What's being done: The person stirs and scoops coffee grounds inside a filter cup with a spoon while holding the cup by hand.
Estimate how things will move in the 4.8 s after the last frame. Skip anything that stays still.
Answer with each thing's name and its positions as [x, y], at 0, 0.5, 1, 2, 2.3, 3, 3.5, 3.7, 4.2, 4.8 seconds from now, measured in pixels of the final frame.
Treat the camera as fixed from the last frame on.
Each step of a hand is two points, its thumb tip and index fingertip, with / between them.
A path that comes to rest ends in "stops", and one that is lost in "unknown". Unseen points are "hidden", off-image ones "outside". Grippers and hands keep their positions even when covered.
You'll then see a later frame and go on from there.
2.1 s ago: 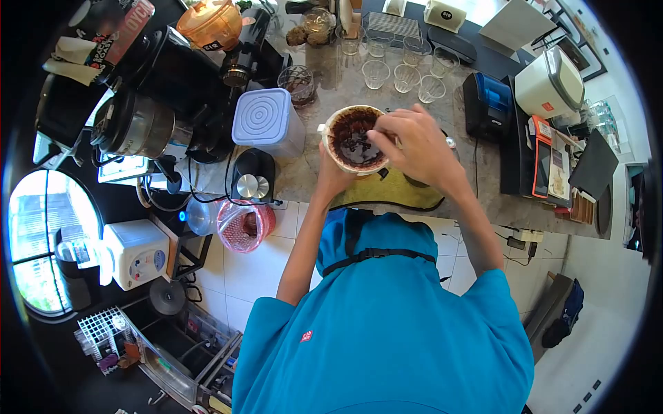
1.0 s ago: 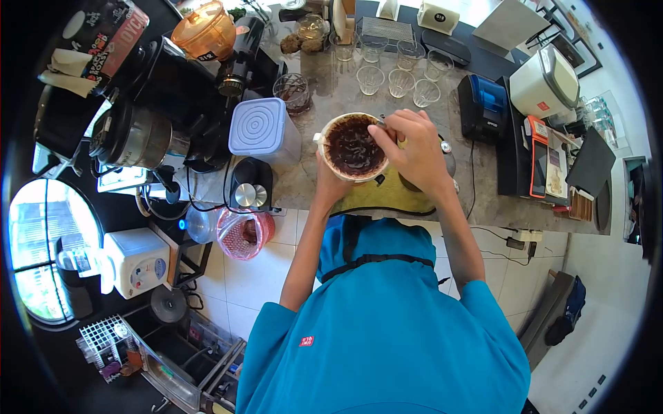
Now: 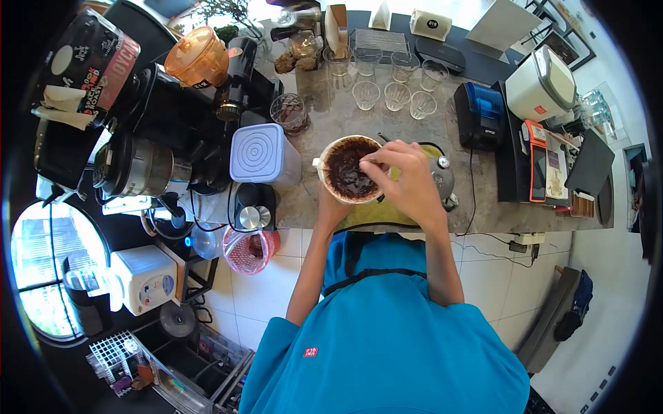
metal spoon: [362, 169] [369, 159] [356, 168] [355, 167] [352, 167] [346, 162] [354, 168] [351, 165] [353, 169] [349, 170]
right hand: [362, 169]/[366, 166] [371, 158]/[378, 155] [360, 170]/[365, 170] [357, 169]/[363, 166] [360, 169]/[363, 164] [354, 163]/[360, 159] [365, 168]/[368, 161] [359, 166]/[362, 159] stops

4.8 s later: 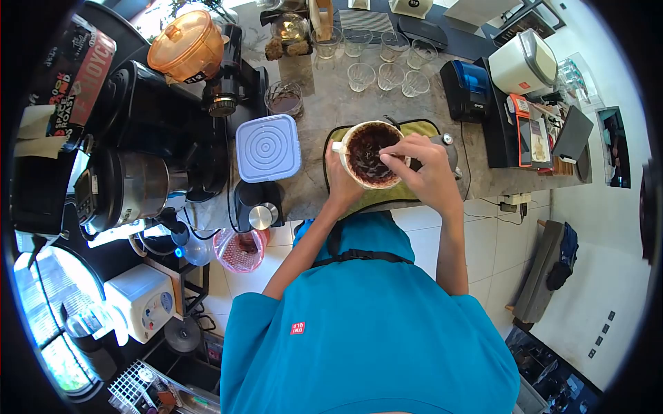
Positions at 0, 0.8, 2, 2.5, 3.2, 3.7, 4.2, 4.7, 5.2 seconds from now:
metal spoon: [378, 157] [385, 154] [385, 150] [387, 152] [379, 149] [389, 140] [376, 151] [381, 142] [378, 153]
left hand: [380, 168]/[371, 146] [372, 172]/[372, 147] [368, 167]/[369, 143] [364, 167]/[364, 143] [367, 170]/[369, 145] [377, 171]/[373, 143] stops
right hand: [389, 156]/[390, 149] [392, 152]/[393, 147] [394, 148]/[395, 140] [391, 145]/[393, 139] [388, 142]/[390, 138] [390, 138]/[393, 135] [382, 149]/[386, 147] [386, 139]/[390, 137] [387, 149]/[389, 144]

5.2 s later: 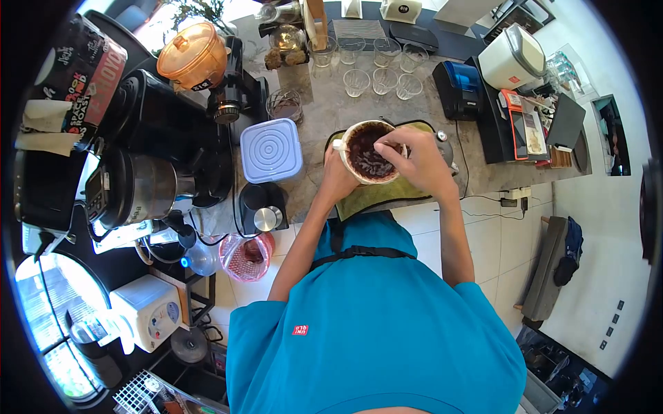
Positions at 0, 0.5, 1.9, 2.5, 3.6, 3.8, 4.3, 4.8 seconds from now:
metal spoon: [374, 149] [378, 149] [391, 147] [386, 150] [382, 149] [379, 148] [381, 146] [384, 142]

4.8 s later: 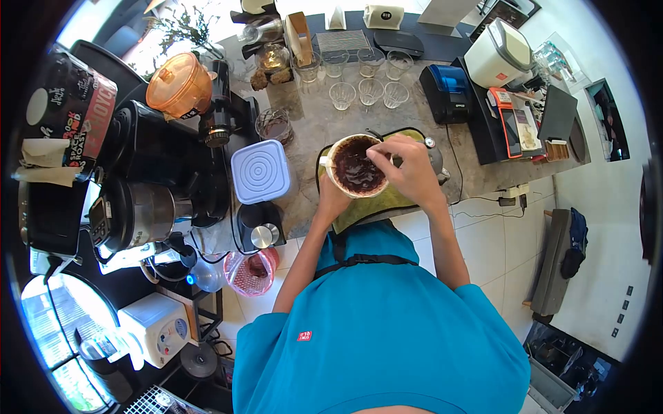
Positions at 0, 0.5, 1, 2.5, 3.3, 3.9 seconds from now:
white coffee dripper with filter and grounds: [359, 166] [360, 166] [360, 165] [361, 165] [360, 162] [364, 139]
metal spoon: [368, 156] [379, 155] [383, 159] [375, 158] [367, 158] [388, 125]
left hand: [365, 179]/[355, 158] [366, 178]/[357, 157] [367, 181]/[357, 158] [367, 180]/[359, 161] [372, 179]/[362, 149] [376, 170]/[360, 124]
right hand: [371, 155]/[374, 152] [390, 149]/[391, 147] [395, 150]/[401, 164] [375, 158]/[380, 155] [373, 157]/[376, 150] [388, 126]/[394, 122]

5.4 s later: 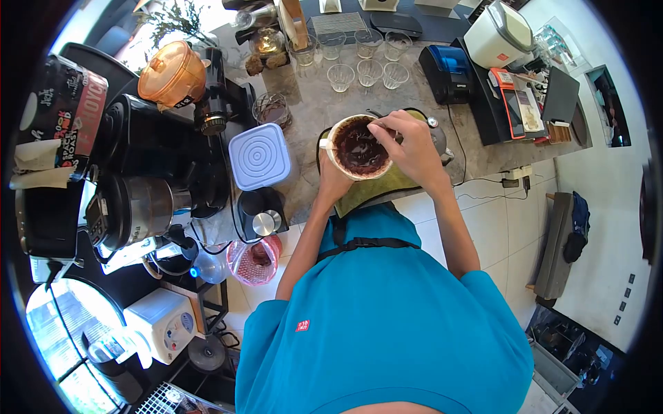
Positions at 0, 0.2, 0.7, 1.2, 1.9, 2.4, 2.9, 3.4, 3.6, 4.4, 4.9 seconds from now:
metal spoon: [371, 131] [370, 137] [363, 144] [363, 137] [367, 141] [366, 142] [364, 147] [362, 148] [364, 140] [364, 136] [368, 136]
right hand: [374, 131]/[375, 127] [372, 138]/[374, 134] [368, 141]/[369, 136] [367, 137]/[369, 133] [368, 139]/[369, 136] [368, 141]/[369, 136] [368, 144]/[371, 140] [370, 146]/[372, 143] [371, 138]/[374, 135] stops

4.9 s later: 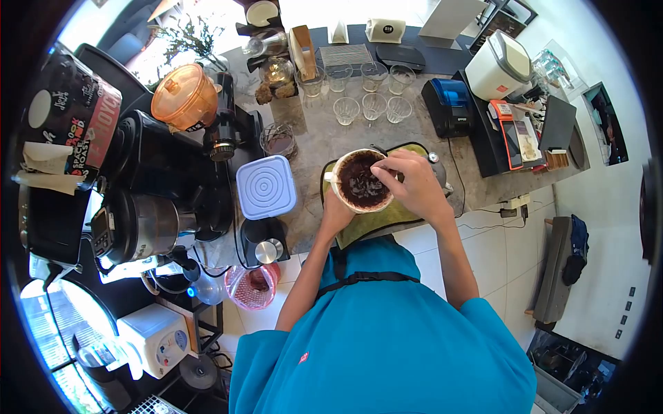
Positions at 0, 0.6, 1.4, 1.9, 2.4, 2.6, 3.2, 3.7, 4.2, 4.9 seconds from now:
metal spoon: [372, 173] [383, 172] [387, 171] [387, 171] [396, 171] [386, 171] [385, 171] [376, 186] [377, 170] [374, 180]
right hand: [375, 173]/[377, 169] [389, 161]/[396, 170] [395, 160]/[404, 173] [405, 159]/[413, 167] [409, 162]/[417, 174] [394, 168]/[402, 170] [390, 169]/[390, 166] [382, 185]/[382, 179] [382, 171]/[383, 167] [379, 180]/[381, 173]

